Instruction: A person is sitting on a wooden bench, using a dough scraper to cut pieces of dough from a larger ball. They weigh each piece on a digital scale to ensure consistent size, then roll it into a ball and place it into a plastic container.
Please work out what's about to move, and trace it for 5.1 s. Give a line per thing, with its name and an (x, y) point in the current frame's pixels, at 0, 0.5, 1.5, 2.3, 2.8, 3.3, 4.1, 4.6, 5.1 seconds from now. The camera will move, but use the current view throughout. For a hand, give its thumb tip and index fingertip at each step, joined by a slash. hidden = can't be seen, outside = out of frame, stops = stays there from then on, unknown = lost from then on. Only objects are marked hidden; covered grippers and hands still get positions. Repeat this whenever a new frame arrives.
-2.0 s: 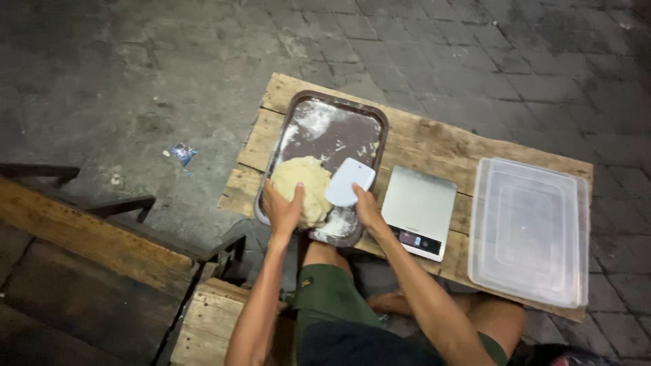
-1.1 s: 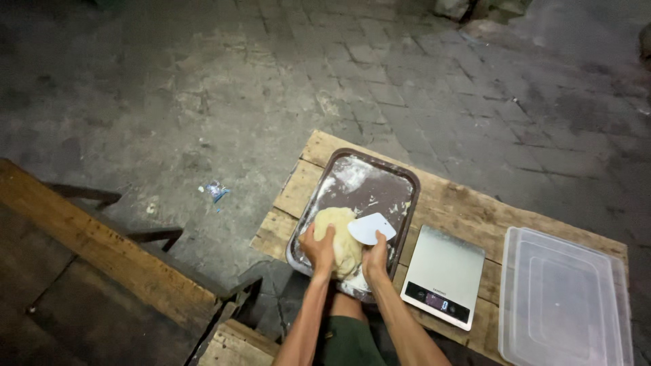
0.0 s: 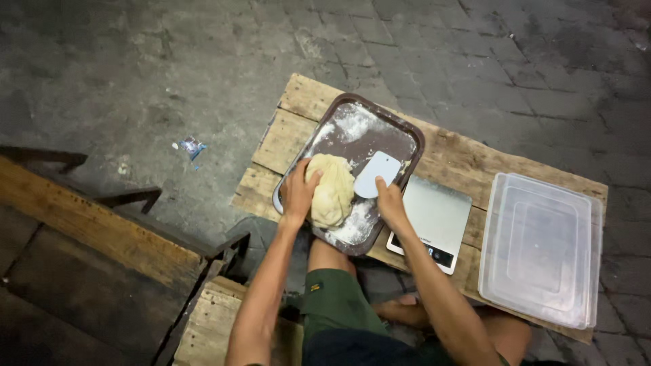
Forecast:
white plastic dough scraper: (376, 174) (328, 209) (330, 209) (328, 206) hidden hidden hidden hidden hidden
large dough ball: (330, 189) (321, 178) stops
left hand: (320, 172)/(311, 159) (295, 198)/(295, 190) (332, 224)/(300, 191) (325, 222)/(293, 199) (328, 216)/(303, 205) (322, 223)/(306, 213) (321, 225)/(301, 205) (322, 226)/(304, 212) (322, 229)/(305, 218)
right hand: (375, 176)/(371, 193) (337, 216)/(336, 211) (345, 217)/(342, 215) (334, 210)/(338, 209) (320, 212)/(316, 206) (310, 207)/(310, 205) (316, 207)/(306, 204) (319, 208)/(316, 205) (322, 207)/(325, 206)

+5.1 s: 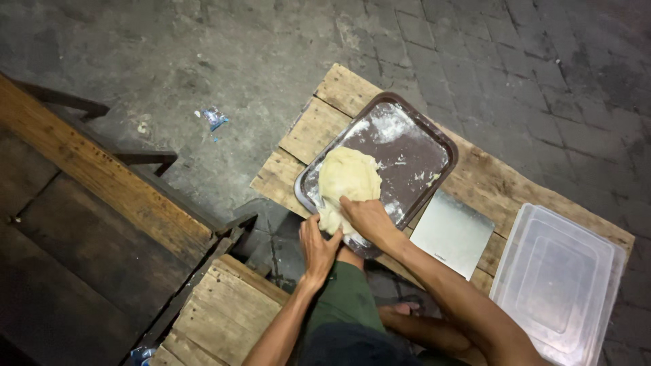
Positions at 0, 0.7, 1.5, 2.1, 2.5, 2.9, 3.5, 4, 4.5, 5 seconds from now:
white plastic dough scraper: hidden hidden (480, 267) (467, 241) (468, 251) (472, 255) (441, 245) (422, 219) (405, 194) (402, 195)
medium dough chunk: (332, 220) (323, 221) (426, 206) (411, 182) (396, 191) (392, 191) (392, 191) (391, 186) hidden hidden
left hand: (339, 232)/(324, 218) (329, 232)/(311, 219) (425, 217)/(414, 181) (410, 202)/(410, 163) (384, 197)/(398, 189) (402, 232)/(392, 222) (380, 244)/(368, 243) (389, 193)/(390, 184) (392, 198)/(393, 184) (386, 193)/(392, 180)
right hand: (343, 210)/(346, 210) (352, 218)/(355, 218) (496, 260)/(485, 256) (481, 231)/(468, 231) (481, 240)/(466, 242) (487, 249)/(471, 249) (450, 235)/(441, 238) (436, 207)/(429, 211) (408, 188)/(411, 187) (405, 190)/(412, 185)

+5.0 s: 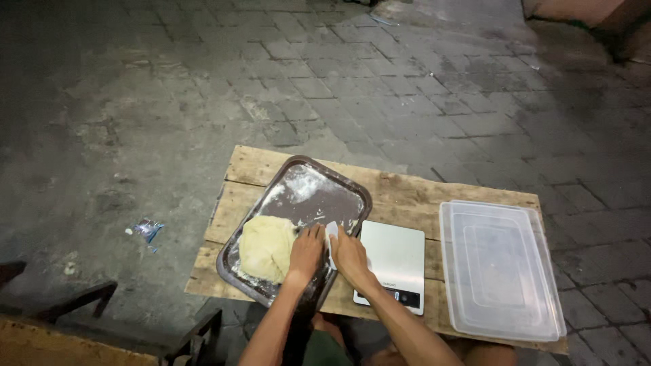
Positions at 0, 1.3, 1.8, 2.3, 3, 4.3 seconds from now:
white plastic dough scraper: (332, 240) (381, 260) (435, 288) (430, 293) (430, 292) (338, 241)
medium dough chunk: hidden hidden (311, 250) (311, 250) (311, 250) (323, 244)
small dough piece: hidden hidden (349, 226) (391, 248) (395, 256) (395, 256)
left hand: (321, 241)/(323, 228) (331, 244)/(339, 222) (348, 230)/(352, 221) (401, 251)/(401, 243) (391, 260)/(401, 240) (328, 257)/(324, 240)
right hand: (330, 235)/(338, 227) (385, 248)/(383, 247) (446, 282)/(443, 279) (440, 286)/(433, 281) (441, 286)/(433, 281) (337, 236)/(341, 228)

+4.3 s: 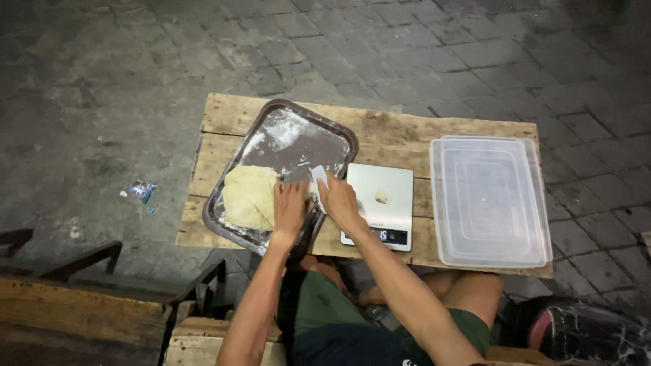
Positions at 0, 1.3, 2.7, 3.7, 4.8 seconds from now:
white plastic dough scraper: (319, 185) (400, 201) (418, 226) (377, 211) (316, 192)
medium dough chunk: (308, 190) (290, 200) (290, 200) (303, 196) (304, 190)
left hand: (312, 202)/(307, 185) (316, 186)/(316, 186) (361, 185)/(363, 176) (310, 209)/(310, 189) (306, 192)/(304, 184)
right hand: (317, 180)/(323, 172) (406, 189)/(408, 187) (427, 217)/(425, 214) (380, 200)/(385, 202) (316, 185)/(318, 179)

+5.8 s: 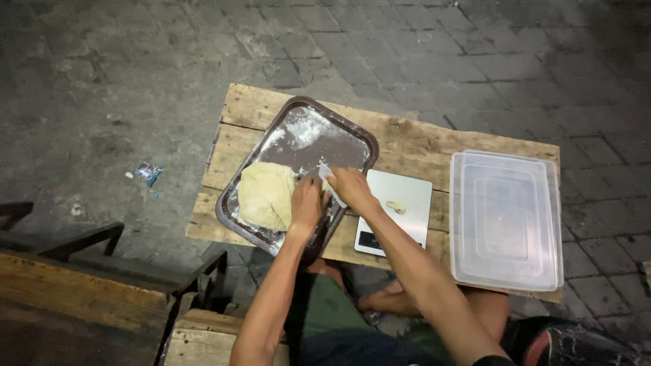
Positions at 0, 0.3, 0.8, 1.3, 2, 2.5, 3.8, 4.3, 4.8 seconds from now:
white plastic dough scraper: (330, 183) (335, 172) (384, 181) (448, 243) (435, 247) (435, 246) (430, 246) (429, 248) (509, 278)
small dough piece: (396, 206) (396, 206) (396, 206) (396, 206) (396, 206) (396, 206) (413, 188) (427, 186) (462, 214)
left hand: (329, 194)/(321, 187) (332, 205)/(322, 194) (341, 195)/(343, 188) (354, 186)/(357, 184) (402, 200)/(411, 183) (388, 190)/(390, 178) (419, 192)/(420, 176) (438, 185)/(434, 177) (476, 218)/(476, 217)
right hand: (326, 177)/(331, 178) (334, 165)/(338, 162) (393, 172)/(388, 168) (461, 238)/(455, 234) (446, 242)/(444, 239) (446, 240)/(444, 237) (442, 242)/(439, 238) (443, 242)/(439, 238) (527, 278)/(517, 271)

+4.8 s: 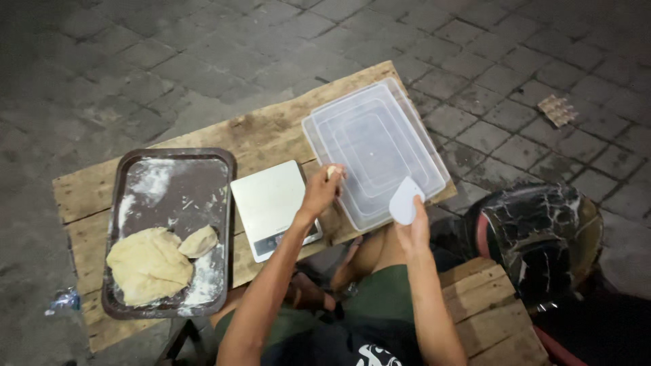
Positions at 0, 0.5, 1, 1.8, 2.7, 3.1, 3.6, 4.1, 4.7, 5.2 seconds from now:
white plastic dough scraper: (406, 200) (418, 189) (409, 189) (424, 163) (418, 162) (414, 156) (228, 228) (186, 230) (186, 221) (216, 207)
medium dough chunk: (198, 242) (198, 242) (198, 242) (198, 242) (198, 242) (198, 242) (207, 229) (202, 227) hidden hidden
small dough piece: (334, 172) (367, 190) (362, 194) (354, 200) (345, 202) stops
clear plastic container: (375, 153) (375, 153) (375, 150) (370, 148) (354, 147) stops
left hand: (344, 170)/(346, 167) (372, 189)/(370, 193) (373, 228)/(371, 200) (362, 202)/(329, 184) (347, 204)/(345, 201) (339, 213)/(327, 189) (208, 238)/(202, 224) (204, 239)/(189, 222) (203, 239)/(198, 226) (200, 234)/(180, 215)
right hand: (417, 192)/(410, 189) (431, 180)/(423, 181) (421, 179)/(422, 177) (434, 154)/(440, 151) (428, 154)/(431, 151) (423, 147)/(429, 144) (219, 216)/(228, 207) (181, 235)/(187, 210) (181, 228)/(193, 221) (206, 201)/(217, 193)

